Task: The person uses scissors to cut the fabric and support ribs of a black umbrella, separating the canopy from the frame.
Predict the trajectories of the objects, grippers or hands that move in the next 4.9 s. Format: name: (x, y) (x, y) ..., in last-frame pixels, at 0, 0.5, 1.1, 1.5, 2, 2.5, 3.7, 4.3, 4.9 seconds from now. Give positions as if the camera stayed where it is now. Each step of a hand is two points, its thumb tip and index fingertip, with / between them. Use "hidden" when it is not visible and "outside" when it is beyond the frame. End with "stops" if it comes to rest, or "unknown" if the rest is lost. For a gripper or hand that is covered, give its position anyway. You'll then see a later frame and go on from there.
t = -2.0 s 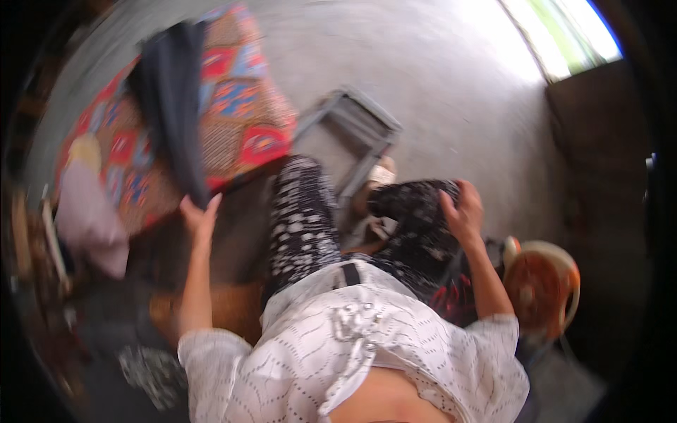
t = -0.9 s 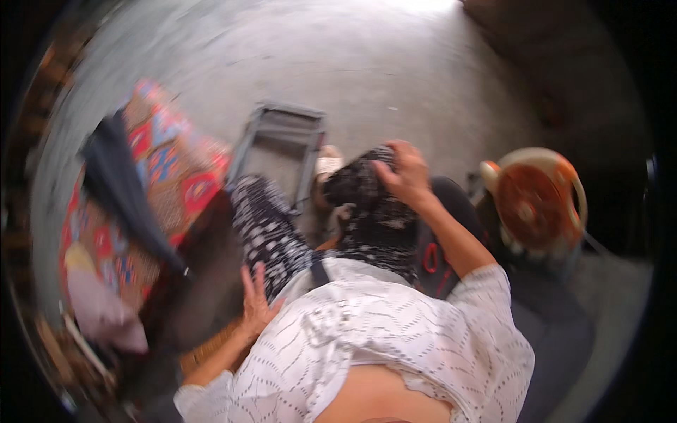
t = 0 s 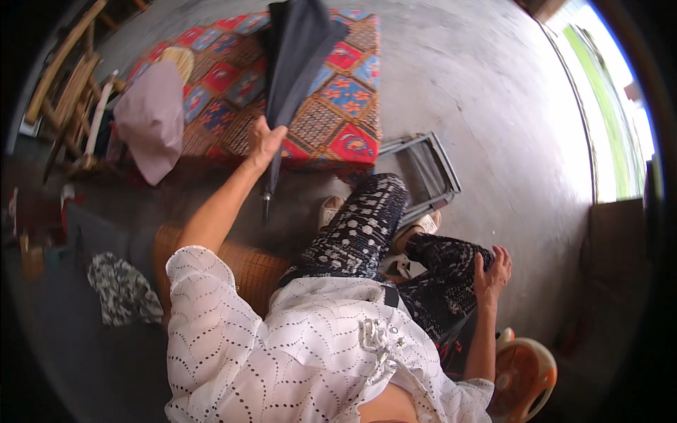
black umbrella: (294, 69) (425, 137) (433, 127) (381, 163) (404, 176) (392, 183) (367, 197) (404, 218) (419, 198)
left hand: (284, 127)/(274, 126) (298, 211)/(300, 181) (439, 153)/(435, 110) (442, 190)/(446, 179) (405, 217)/(421, 213) (366, 168)/(369, 161) (256, 267)/(248, 249) (446, 189)/(463, 163) (416, 236)/(438, 229)
right hand: (483, 255)/(499, 246) (491, 154)/(464, 145) (423, 140)/(419, 132) (337, 207)/(342, 189) (384, 264)/(381, 250) (444, 200)/(452, 180) (536, 79)/(551, 80) (469, 192)/(482, 176) (456, 252)/(460, 249)

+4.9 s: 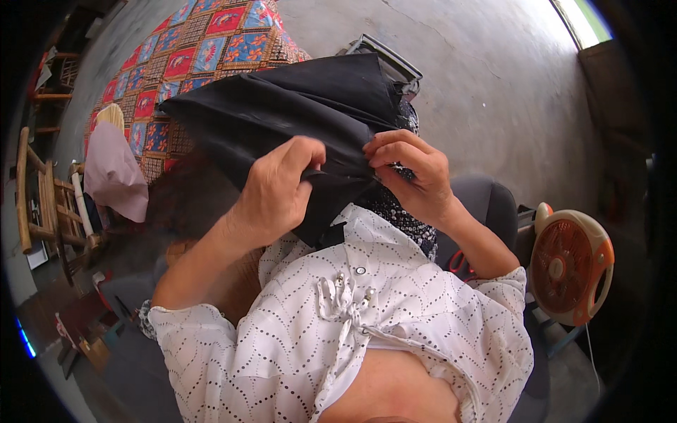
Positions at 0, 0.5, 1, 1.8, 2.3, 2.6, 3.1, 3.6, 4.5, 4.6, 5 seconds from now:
black umbrella: (301, 127) (308, 135) (305, 134) (305, 131) (308, 129) (308, 126) (310, 126) (312, 130) (303, 133) (305, 135) (294, 100)
left hand: (303, 177)/(316, 158) (345, 131)/(360, 119) (371, 94)/(371, 91) (360, 85)/(375, 74) (365, 73)/(387, 69) (365, 70)/(384, 57) (350, 52)/(363, 49) (369, 76)/(380, 65) (353, 48)/(365, 38) (356, 40)/(365, 34) outside
right hand: (382, 167)/(379, 164) (456, 228)/(465, 231) (448, 273)/(457, 279) (448, 272)/(465, 265) (458, 272)/(471, 269) (460, 272)/(476, 268) (459, 244)/(465, 250) (382, 83)/(383, 71) (354, 59)/(358, 59) (347, 60)/(352, 59) (379, 58)/(372, 60)

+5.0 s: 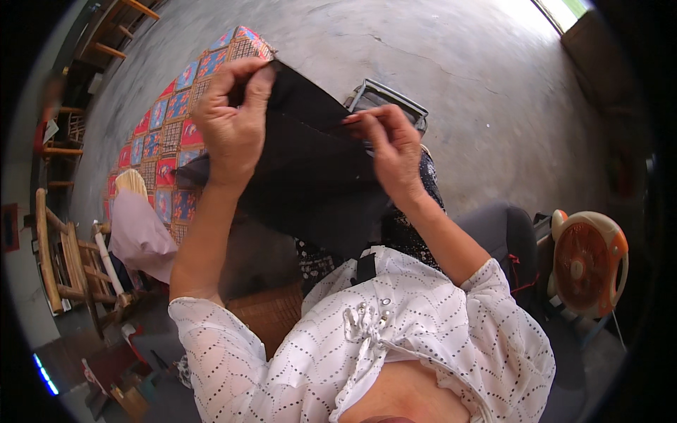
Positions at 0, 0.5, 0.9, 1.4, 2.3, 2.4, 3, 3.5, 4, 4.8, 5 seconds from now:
black umbrella: (301, 164) (278, 182) (291, 180) (305, 182) (316, 177) (315, 181) (313, 189) (306, 185) (292, 158) (237, 210) (230, 216)
left hand: (269, 69)/(266, 64) (195, 196)/(190, 184) (172, 243)/(164, 229) (249, 273)/(242, 260) (317, 149)/(324, 134) (314, 151)/(322, 136) (321, 146)/(333, 126) (321, 122)/(327, 109) (258, 72)/(256, 70) (132, 196)/(127, 182) (101, 197)/(96, 185)
right hand: (365, 115)/(360, 118) (399, 168)/(395, 164) (391, 186)/(386, 183) (385, 166)/(378, 160) (347, 144)/(345, 129) (337, 149)/(335, 134) (332, 144)/(336, 138) (321, 127)/(330, 127) (320, 143)/(320, 139) (328, 146)/(330, 132) (323, 129)/(311, 123)

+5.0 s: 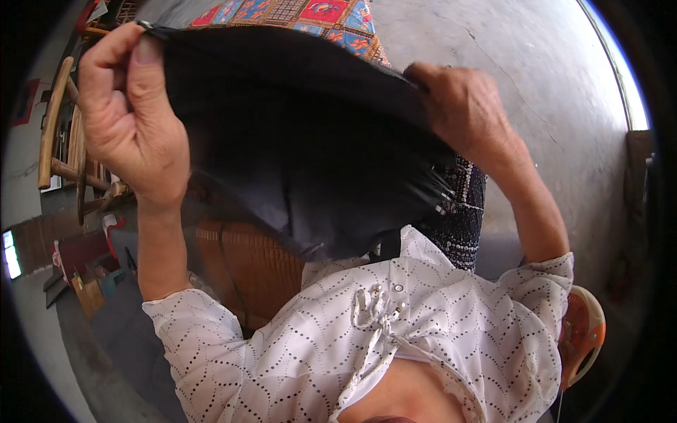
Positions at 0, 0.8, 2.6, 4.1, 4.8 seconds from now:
black umbrella: (307, 132) (405, 104) (432, 140) (405, 141) (415, 149)
red-handled scissors: hidden hidden (479, 287) (467, 161) (506, 149)
left hand: (148, 45)/(148, 28) outside outside (401, 8)/(387, 19) (401, 96)/(403, 68)

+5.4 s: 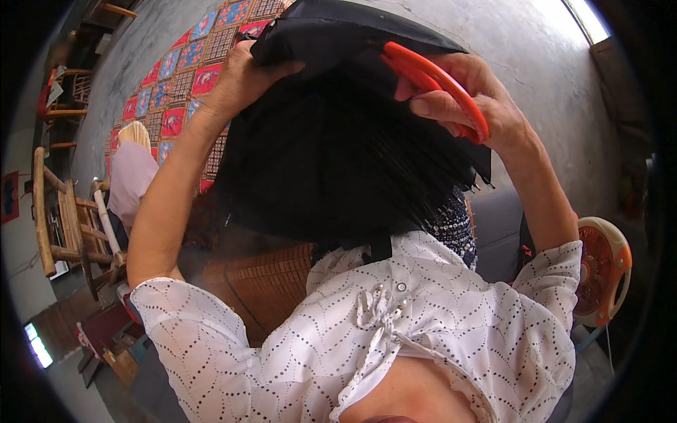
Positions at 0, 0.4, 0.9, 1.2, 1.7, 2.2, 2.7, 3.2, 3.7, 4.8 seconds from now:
black umbrella: (338, 132) (338, 129) (323, 133) (314, 136) (316, 139) (330, 137) (327, 140) (327, 139) (322, 136) (309, 145)
red-handled scissors: (421, 79) (416, 86) (377, 136) (357, 135) (370, 125) (340, 120) (332, 104) (334, 101) (338, 100) (330, 101)
left hand: (300, 64)/(290, 53) (292, 48)/(286, 43) (269, 25)/(276, 7) (252, 28)/(265, 6) (276, 27)/(299, 11) (301, 24)/(310, 15) (296, 25)/(305, 18) (296, 21)/(310, 9) (290, 14)/(303, 3) outside
right hand: (419, 106)/(402, 92) (407, 113)/(396, 109) (365, 162)/(365, 151) (354, 111)/(336, 147) (354, 113)/(362, 139) (351, 84)/(311, 126) (343, 75)/(310, 100) (347, 67)/(313, 95) (347, 68)/(317, 89) (337, 64)/(309, 85)

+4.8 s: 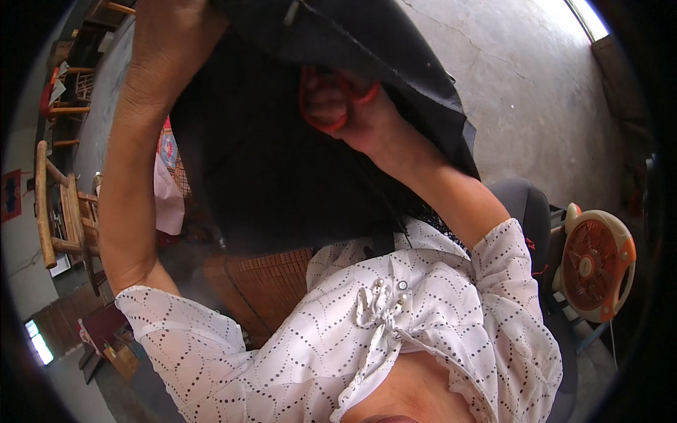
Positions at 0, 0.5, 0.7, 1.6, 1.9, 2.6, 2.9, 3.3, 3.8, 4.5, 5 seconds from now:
black umbrella: (312, 132) (310, 117) (307, 120) (353, 116) (344, 117) (364, 98) (369, 94) (369, 82) (368, 78) (363, 104) (362, 129)
red-handled scissors: (333, 90) (351, 94) (352, 93) hidden hidden hidden hidden hidden hidden hidden hidden
left hand: outside outside (230, 3)/outside (402, 265)/(418, 245) (392, 256)/(426, 203) (315, 138)/(348, 143) (348, 54)/(363, 59) (320, 76)/(331, 65) (326, 50)/(334, 46) (307, 133)/(300, 121) (280, 210)/(273, 189)
right hand: (342, 53)/(312, 73) (363, 61)/(328, 83) (363, 66)/(326, 84) (404, 75)/(370, 75) (405, 79)/(373, 77) (428, 116)/(403, 107) (404, 129)/(383, 115) (447, 122)/(427, 108) (443, 122)/(427, 108) (463, 130)/(437, 114) (466, 137)/(445, 122)

